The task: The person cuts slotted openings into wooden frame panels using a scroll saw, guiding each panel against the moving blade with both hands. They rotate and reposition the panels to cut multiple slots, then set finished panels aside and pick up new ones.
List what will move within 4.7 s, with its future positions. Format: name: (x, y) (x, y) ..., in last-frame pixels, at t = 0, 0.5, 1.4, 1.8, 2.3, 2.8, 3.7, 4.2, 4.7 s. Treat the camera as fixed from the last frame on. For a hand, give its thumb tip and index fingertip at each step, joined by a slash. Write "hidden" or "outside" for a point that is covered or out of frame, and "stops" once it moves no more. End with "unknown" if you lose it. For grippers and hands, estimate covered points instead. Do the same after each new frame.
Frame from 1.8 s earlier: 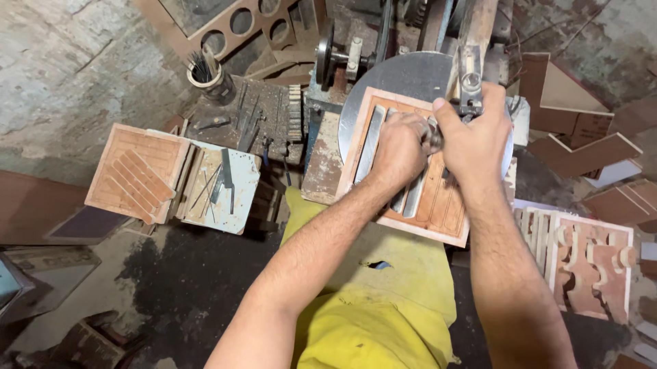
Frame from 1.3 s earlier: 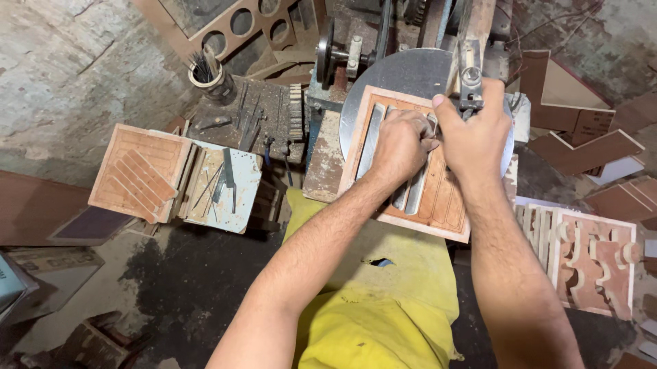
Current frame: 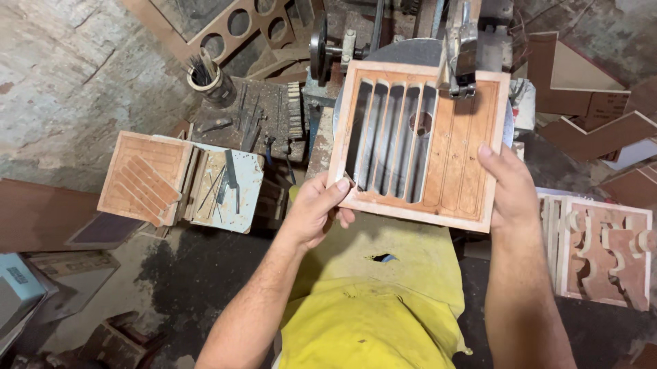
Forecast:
slotted wooden frame panel: (420, 145) (407, 133) (409, 139) (401, 146) (399, 155) (389, 146) (400, 145) (403, 140) (412, 137)
left hand: (343, 182)/(352, 186) (331, 173)/(341, 176) (335, 175)/(346, 177) (341, 179)/(347, 179) (443, 156)/(433, 115) (430, 140)/(425, 102) (437, 134)/(430, 126) (420, 136)/(425, 98) (421, 128)/(432, 102)
right hand: (483, 151)/(470, 134) (461, 152)/(438, 129) (463, 160)/(441, 129) (482, 144)/(499, 124) (467, 35)/(466, 37) (465, 159)/(461, 138) (445, 83)/(487, 56) (462, 89)/(471, 75) outside

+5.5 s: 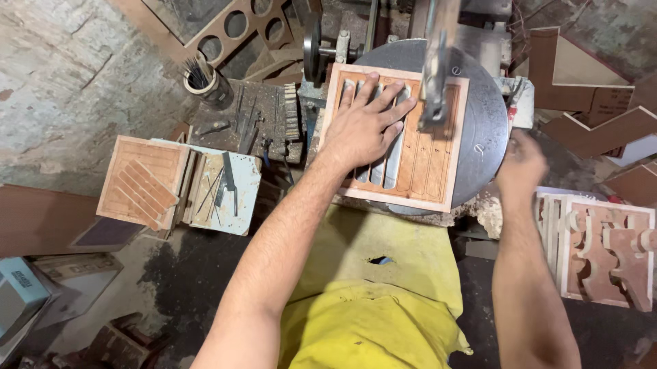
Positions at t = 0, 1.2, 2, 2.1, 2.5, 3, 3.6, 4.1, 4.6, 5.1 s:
slotted wooden frame panel: (393, 136) (384, 125) (388, 127) (387, 127) (386, 128) (393, 117) (390, 118) (395, 116) (399, 106) (394, 102)
left hand: (400, 127)/(413, 100) (401, 124)/(410, 98) (402, 124)/(407, 97) (402, 124)/(407, 97) (400, 125)/(406, 98) (407, 115)/(412, 88) (407, 114)/(412, 87) (409, 110)/(413, 83) (414, 103)/(418, 76) (413, 97)/(418, 71)
right hand: (515, 123)/(514, 116) (388, 201)/(431, 157) (401, 201)/(435, 150) (403, 201)/(436, 151) (409, 201)/(440, 148) (410, 194)/(444, 142) (415, 192)/(445, 139) (417, 189)/(446, 135) (420, 182)/(453, 130) (416, 178)/(451, 126)

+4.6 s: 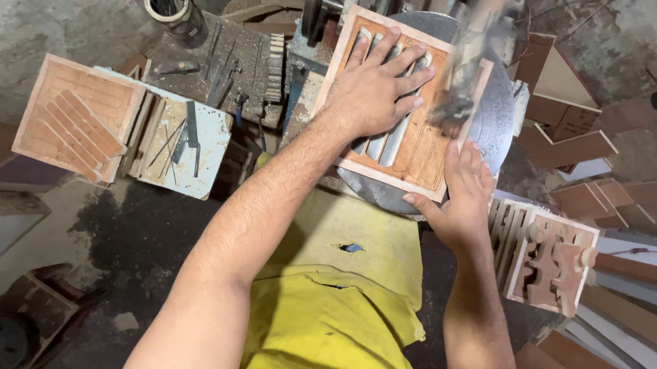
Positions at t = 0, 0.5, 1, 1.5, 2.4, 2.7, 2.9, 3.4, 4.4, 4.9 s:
left hand: (419, 105)/(430, 72) (420, 98)/(431, 66) (415, 102)/(429, 72) (416, 99)/(429, 68) (416, 97)/(428, 68) (416, 95)/(429, 66) (417, 95)/(428, 65) (414, 99)/(424, 66) (419, 91)/(427, 58) (417, 91)/(425, 59)
right hand: (406, 198)/(455, 145) (403, 193)/(454, 141) (394, 197)/(447, 146) (395, 193)/(450, 142) (398, 192)/(449, 139) (400, 190)/(450, 139) (401, 189)/(450, 137) (404, 191)/(449, 137) (413, 188)/(456, 124) (414, 186)/(456, 126)

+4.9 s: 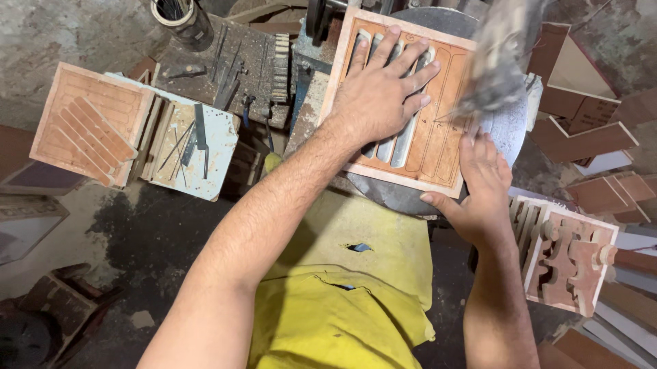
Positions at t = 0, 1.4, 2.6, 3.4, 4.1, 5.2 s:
slotted wooden frame panel: (404, 103) (411, 100) (411, 92) (414, 84) (413, 81) (419, 71)
left hand: (425, 100)/(433, 66) (429, 102)/(439, 65) (436, 92)/(446, 55) (439, 85)/(450, 48) (439, 81)/(449, 45) (445, 71)/(454, 36)
right hand: (422, 200)/(467, 137) (421, 200)/(469, 139) (424, 191)/(472, 129) (427, 183)/(474, 121) (427, 180)/(470, 118) (428, 169)/(469, 113)

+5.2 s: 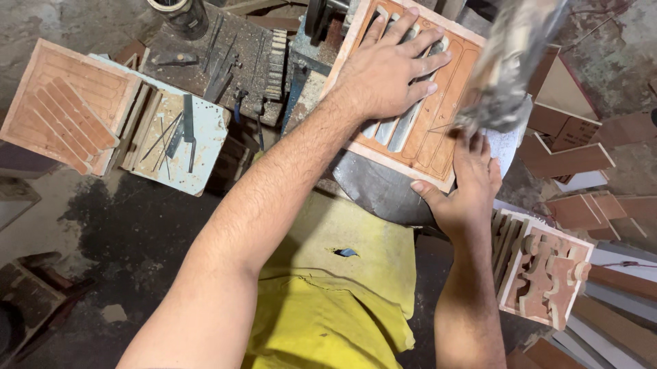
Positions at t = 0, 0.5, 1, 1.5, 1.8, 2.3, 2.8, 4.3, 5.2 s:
slotted wooden frame panel: (409, 87) (413, 83) (416, 78) (414, 75) (415, 72) (420, 68) (424, 65) (395, 65) (367, 83)
left hand: (434, 90)/(445, 55) (434, 85)/(446, 50) (436, 82)/(449, 46) (439, 74)/(451, 39) (440, 69)/(453, 32) (441, 62)/(454, 29) (445, 60)/(457, 25) (410, 49)/(409, 9) (423, 96)/(448, 72)
right hand: (411, 186)/(455, 133) (413, 183)/(455, 138) (415, 179)/(450, 134) (418, 174)/(450, 130) (421, 171)/(453, 125) (422, 165)/(461, 123) (425, 165)/(450, 130) (398, 137)/(450, 110) (412, 148)/(442, 106)

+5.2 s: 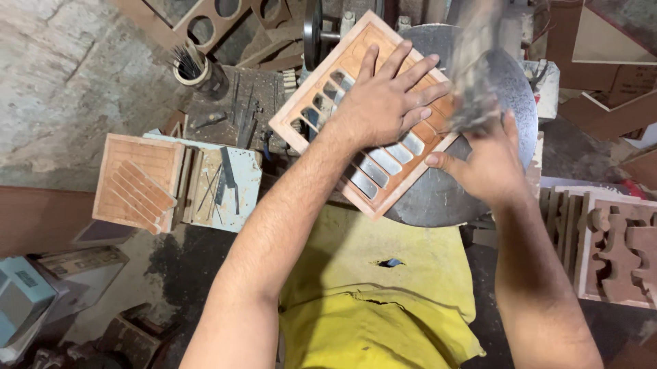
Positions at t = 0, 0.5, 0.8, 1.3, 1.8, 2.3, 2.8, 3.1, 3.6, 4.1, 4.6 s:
slotted wooden frame panel: (372, 115) (371, 123) (372, 125) (375, 127) (375, 135) (378, 141) (387, 158) (397, 169) (413, 186) (433, 193) (449, 190)
left hand: (426, 114)/(446, 87) (425, 110)/(440, 80) (425, 110)/(439, 79) (426, 109)/(438, 75) (424, 109)/(431, 74) (416, 105)/(423, 71) (401, 124)/(400, 84) (398, 134)/(393, 92) (397, 157)/(380, 117) (406, 178)/(381, 141) (412, 180)/(389, 141)
right hand: (428, 163)/(449, 116) (436, 158)/(454, 116) (437, 157)/(454, 118) (442, 153)/(458, 118) (453, 146)/(455, 114) (456, 138)/(461, 108) (459, 133)/(458, 110) (470, 128)/(469, 99) (461, 128)/(503, 81) (457, 121)/(462, 94) (451, 117)/(464, 89)

